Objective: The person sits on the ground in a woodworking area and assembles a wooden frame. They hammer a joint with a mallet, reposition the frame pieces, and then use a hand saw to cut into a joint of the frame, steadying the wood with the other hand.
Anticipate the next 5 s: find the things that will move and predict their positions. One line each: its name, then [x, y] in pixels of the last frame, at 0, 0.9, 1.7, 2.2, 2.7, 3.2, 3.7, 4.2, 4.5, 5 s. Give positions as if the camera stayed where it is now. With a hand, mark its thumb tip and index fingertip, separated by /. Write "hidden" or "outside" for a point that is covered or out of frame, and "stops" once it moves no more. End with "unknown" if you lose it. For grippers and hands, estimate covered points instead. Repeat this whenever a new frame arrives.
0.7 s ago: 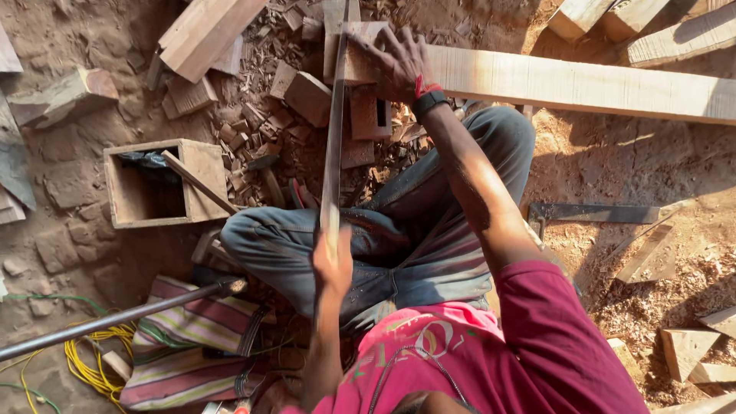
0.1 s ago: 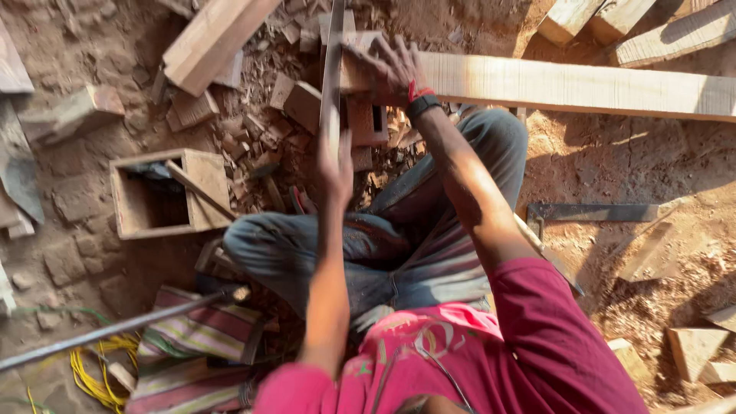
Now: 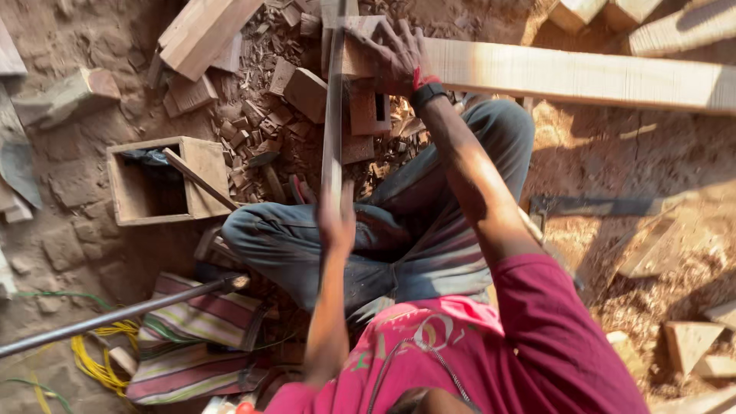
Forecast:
hand saw with pale handle: [333, 115] [333, 162] [328, 127] [275, 236] [230, 227] [285, 190] [302, 162] [335, 137] [337, 132] [342, 41]
long pale wooden beam: [541, 71] [540, 72] [548, 70] [533, 64] [544, 62] [566, 78] [557, 97] [564, 74] stops
left hand: [347, 189]/[332, 175] [346, 256]/[338, 253] [342, 211]/[332, 203] [276, 361]/[259, 350] [260, 315]/[248, 283] [302, 280]/[295, 251] [319, 270]/[306, 241] [337, 256]/[321, 236] [345, 234]/[334, 220] [352, 117]/[341, 91]
right hand: [351, 93]/[351, 25] [355, 85]/[353, 21] [352, 80]/[354, 15] [353, 72]/[347, 11] [357, 68]/outside [369, 79]/[389, 7] [366, 89]/[388, 55] [366, 77]/outside [359, 82]/outside [358, 82]/[387, 7]

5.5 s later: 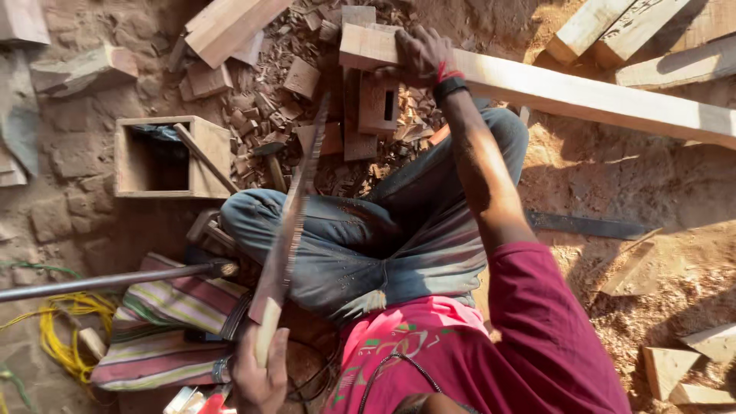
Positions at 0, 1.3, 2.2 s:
hand saw with pale handle: [289, 230] [249, 76] [249, 76]
long pale wooden beam: [541, 89] [560, 81] [575, 124]
wooden block with mortise slot: [378, 90] [377, 83] [293, 90]
left hand: [287, 327]/[268, 320] [391, 117]/[352, 74] [345, 122]/[338, 83]
right hand: [376, 72]/[398, 32] [394, 59]/[390, 9] [446, 94]/[445, 76]

